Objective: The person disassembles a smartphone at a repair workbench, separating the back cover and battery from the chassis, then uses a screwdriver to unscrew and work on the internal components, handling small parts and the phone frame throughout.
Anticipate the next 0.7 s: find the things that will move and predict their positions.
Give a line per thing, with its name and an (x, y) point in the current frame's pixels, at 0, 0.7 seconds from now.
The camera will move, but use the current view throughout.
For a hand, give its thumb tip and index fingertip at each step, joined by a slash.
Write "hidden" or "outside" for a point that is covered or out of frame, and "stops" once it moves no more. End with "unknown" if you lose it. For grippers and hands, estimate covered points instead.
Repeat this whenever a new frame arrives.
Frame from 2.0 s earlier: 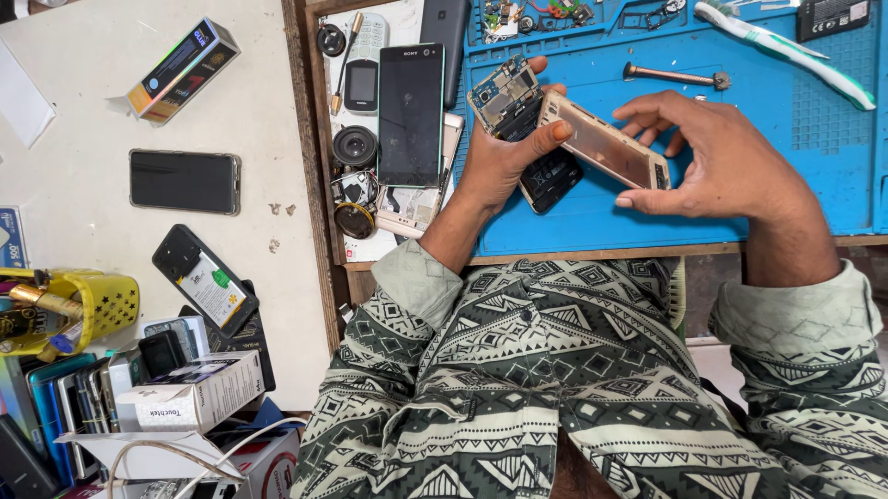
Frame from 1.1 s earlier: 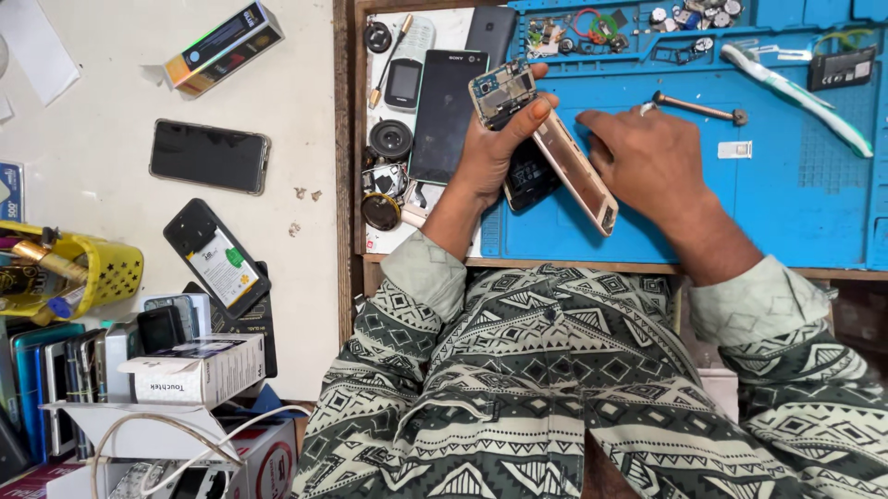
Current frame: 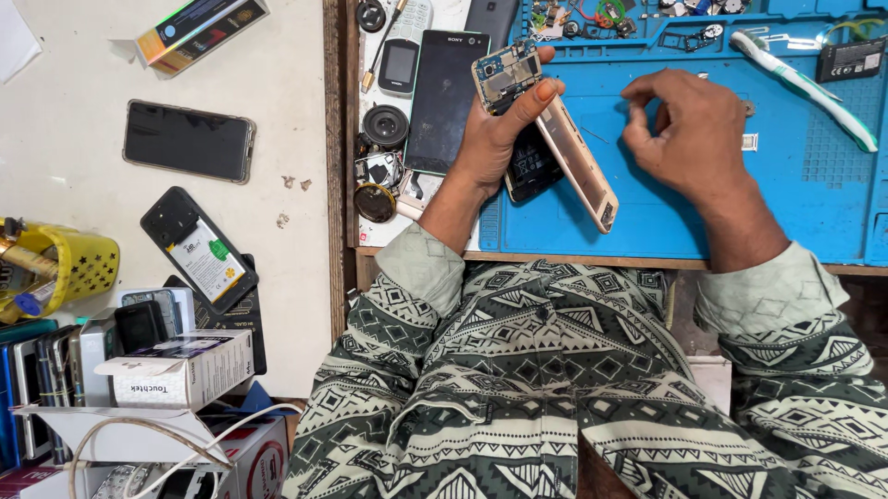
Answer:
right hand: (633, 113)/(631, 103) (623, 133)/(593, 116)

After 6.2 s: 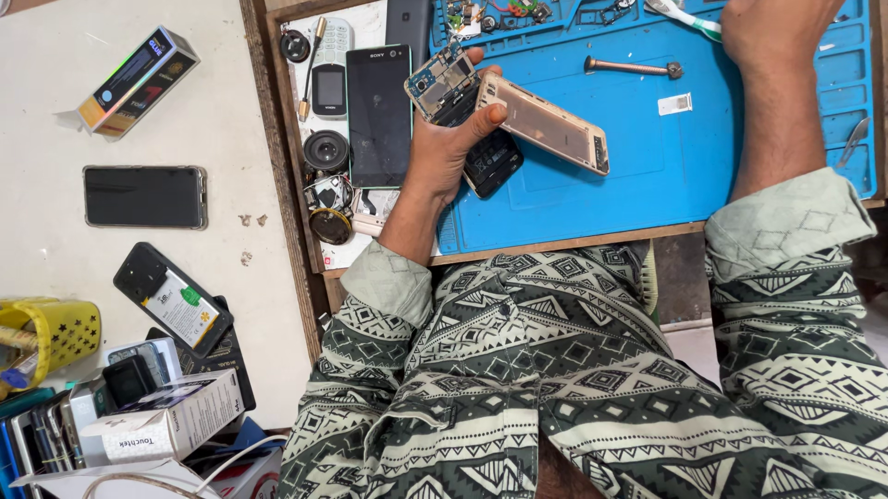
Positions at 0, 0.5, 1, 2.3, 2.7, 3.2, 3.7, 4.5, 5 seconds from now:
opened smartphone chassis with black battery: (465, 125) (467, 125) (470, 122) (477, 116) stops
rose-gold phone back cover: (544, 125) (547, 123) (550, 121) (552, 107) (553, 105) (558, 101) stops
left hand: (513, 101)/(483, 37) (515, 103)/(485, 38) (515, 111)/(487, 47) (525, 89)/(495, 27) stops

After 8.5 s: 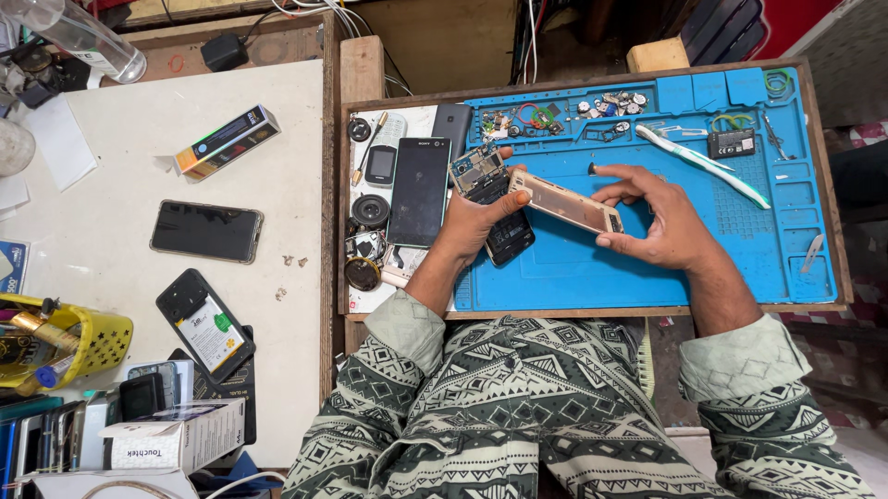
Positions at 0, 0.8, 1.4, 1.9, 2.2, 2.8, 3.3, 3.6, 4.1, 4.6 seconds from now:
rose-gold phone back cover: (566, 204) (567, 206) (566, 205) (567, 205) (567, 205) (567, 203) (568, 208) (568, 207) (588, 198) (585, 196)
right hand: (591, 244)/(592, 167) (595, 246)/(598, 159) (596, 245)/(595, 163) (596, 246)/(595, 165) (597, 247)/(596, 166) (596, 246)/(595, 166) (601, 248)/(599, 176) (602, 247)/(598, 179) (617, 237)/(630, 181) (604, 242)/(627, 190)

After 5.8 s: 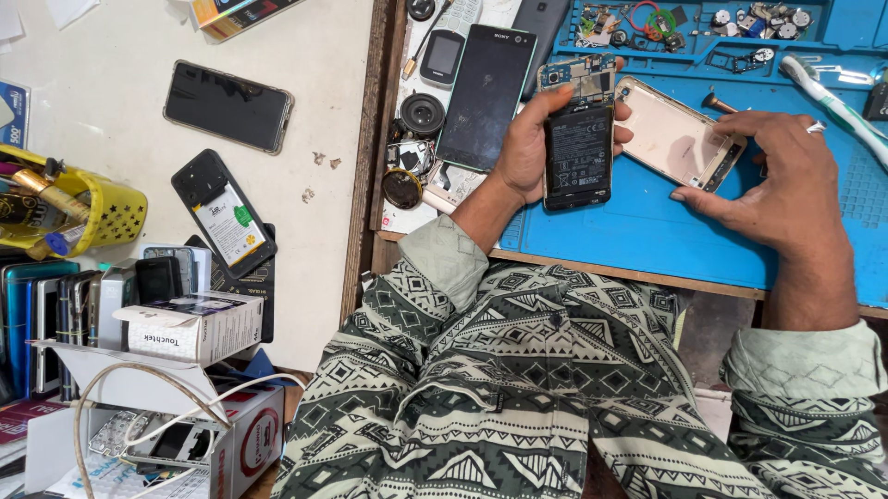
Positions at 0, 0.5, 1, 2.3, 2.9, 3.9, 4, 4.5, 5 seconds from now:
opened smartphone chassis with black battery: (577, 134) (593, 141) (598, 149) (593, 216) (597, 228) (604, 229) (605, 227) (616, 217) (633, 213)
copper precision screwdriver: (724, 107) (724, 107) (724, 107) (724, 107) (762, 110) outside outside (812, 186) (821, 161)
small white SIM tray: (768, 175) (768, 175) (768, 175) (768, 175) (768, 175) (768, 175) (768, 175) (768, 175) (786, 142)
left hand: (565, 75)/(626, 84) (592, 88)/(635, 79) (595, 99)/(633, 62) (636, 208)/(655, 179) (626, 232)/(643, 180) (597, 276)/(647, 194) (596, 272)/(647, 194) (612, 258)/(675, 216) (640, 246)/(711, 217)
right hand: (682, 197)/(727, 139) (681, 198)/(726, 137) (677, 200)/(724, 136) (684, 185)/(724, 128) (774, 136)/(781, 115) outside outside (754, 198)/(774, 170) (780, 162)/(800, 152)

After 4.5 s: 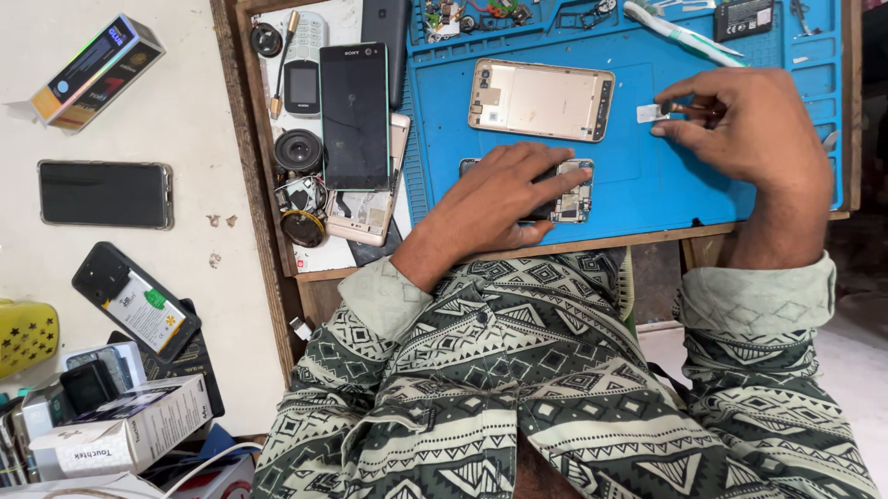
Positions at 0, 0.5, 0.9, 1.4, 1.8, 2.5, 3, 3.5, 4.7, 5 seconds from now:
opened smartphone chassis with black battery: (526, 190) (537, 183) (539, 174) (531, 176) stops
copper precision screwdriver: (692, 109) (696, 83) (691, 51) (693, 76) (693, 76) (685, 74) (638, 102) (617, 119) (611, 132) (616, 126)
small white SIM tray: (651, 112) (659, 73) stops
left hand: (546, 226)/(588, 170) (567, 207)/(618, 163) (580, 200)/(619, 152) (508, 139)/(519, 103) (432, 128)/(441, 106) (245, 48)/(78, 47) (563, 168)/(547, 107) (556, 152)/(553, 117) (555, 151)/(550, 113) (552, 146)/(545, 113)
right hand: (660, 130)/(670, 97) (671, 89)/(686, 75) (692, 67)/(689, 57) (710, 72)/(691, 91) (707, 70)/(692, 91) (702, 69)/(685, 88) (658, 97)/(643, 101) (619, 122)/(621, 117) (606, 133)/(611, 127) (607, 130)/(618, 123)

